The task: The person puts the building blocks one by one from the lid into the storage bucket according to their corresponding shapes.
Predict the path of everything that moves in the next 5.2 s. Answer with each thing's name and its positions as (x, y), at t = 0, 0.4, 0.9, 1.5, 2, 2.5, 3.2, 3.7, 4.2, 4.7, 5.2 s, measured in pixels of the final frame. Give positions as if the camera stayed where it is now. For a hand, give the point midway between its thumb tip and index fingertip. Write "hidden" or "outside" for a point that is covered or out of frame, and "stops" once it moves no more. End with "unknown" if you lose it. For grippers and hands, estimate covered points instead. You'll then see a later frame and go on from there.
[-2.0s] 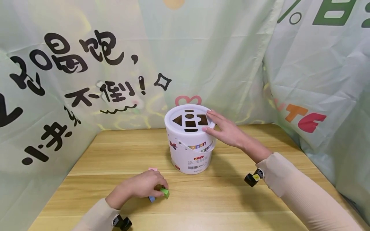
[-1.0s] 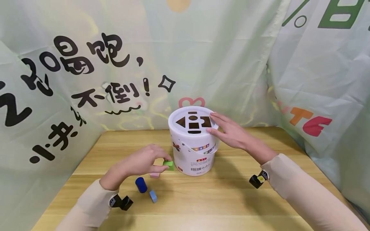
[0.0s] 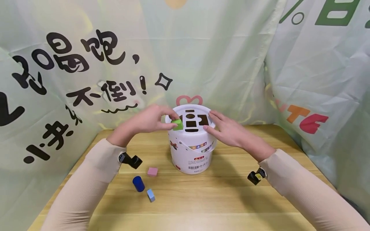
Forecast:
green block: (177, 125) (181, 113) (187, 108) (189, 107) hidden hidden hidden hidden hidden hidden hidden
left hand: (180, 125) (184, 113) (191, 107) (193, 106) (194, 108) (189, 106) (176, 126) (164, 154) (159, 177) (159, 194) (155, 199)

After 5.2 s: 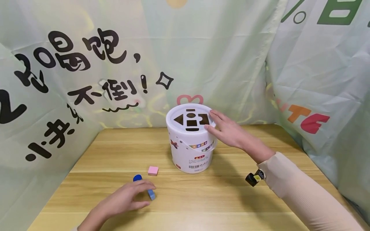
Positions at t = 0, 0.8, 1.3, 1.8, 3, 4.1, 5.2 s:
light blue block: (151, 194) (153, 200) (152, 194) (154, 178) (174, 125) (186, 103) (191, 108)
left hand: (156, 198) (158, 203) (157, 197) (159, 179) (177, 124) (192, 101) (194, 108)

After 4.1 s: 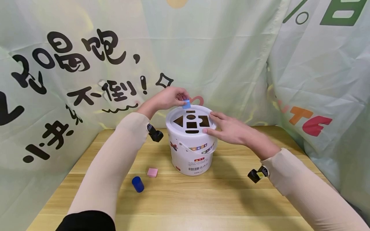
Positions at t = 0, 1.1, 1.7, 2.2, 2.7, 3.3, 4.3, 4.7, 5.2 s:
light blue block: (186, 104) (191, 110) hidden hidden hidden hidden hidden hidden hidden
dark blue cylinder block: (138, 184) (138, 184) (138, 184) (138, 184) (138, 184) (138, 184) (138, 184) (137, 184) (139, 171)
left hand: (192, 102) (195, 109) (188, 108) (169, 114) (146, 134) (138, 162) (140, 184) (141, 183) (143, 170)

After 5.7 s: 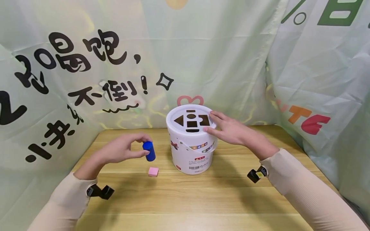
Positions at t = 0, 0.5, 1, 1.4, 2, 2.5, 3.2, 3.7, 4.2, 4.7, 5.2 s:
dark blue cylinder block: (149, 151) (162, 129) (176, 113) (183, 107) (190, 107) (191, 111) (192, 115) hidden hidden hidden hidden
left hand: (152, 150) (166, 127) (180, 109) (188, 103) (194, 102) (197, 108) (196, 115) (193, 114) (179, 115) (160, 132) (156, 156)

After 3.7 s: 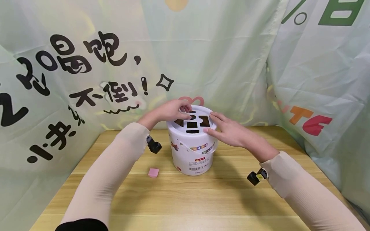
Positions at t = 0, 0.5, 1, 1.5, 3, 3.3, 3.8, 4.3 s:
left hand: (193, 114) (179, 116) (160, 133) (156, 157) (158, 176) (158, 174) (159, 168) (158, 168)

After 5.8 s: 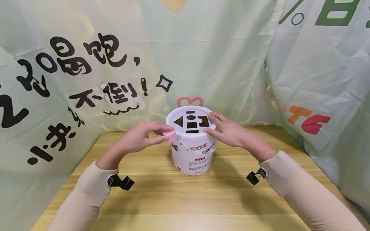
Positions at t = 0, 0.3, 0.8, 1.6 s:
pink block: (169, 136) (180, 128) (191, 128) (193, 129)
left hand: (173, 136) (184, 128) (195, 127) (197, 130)

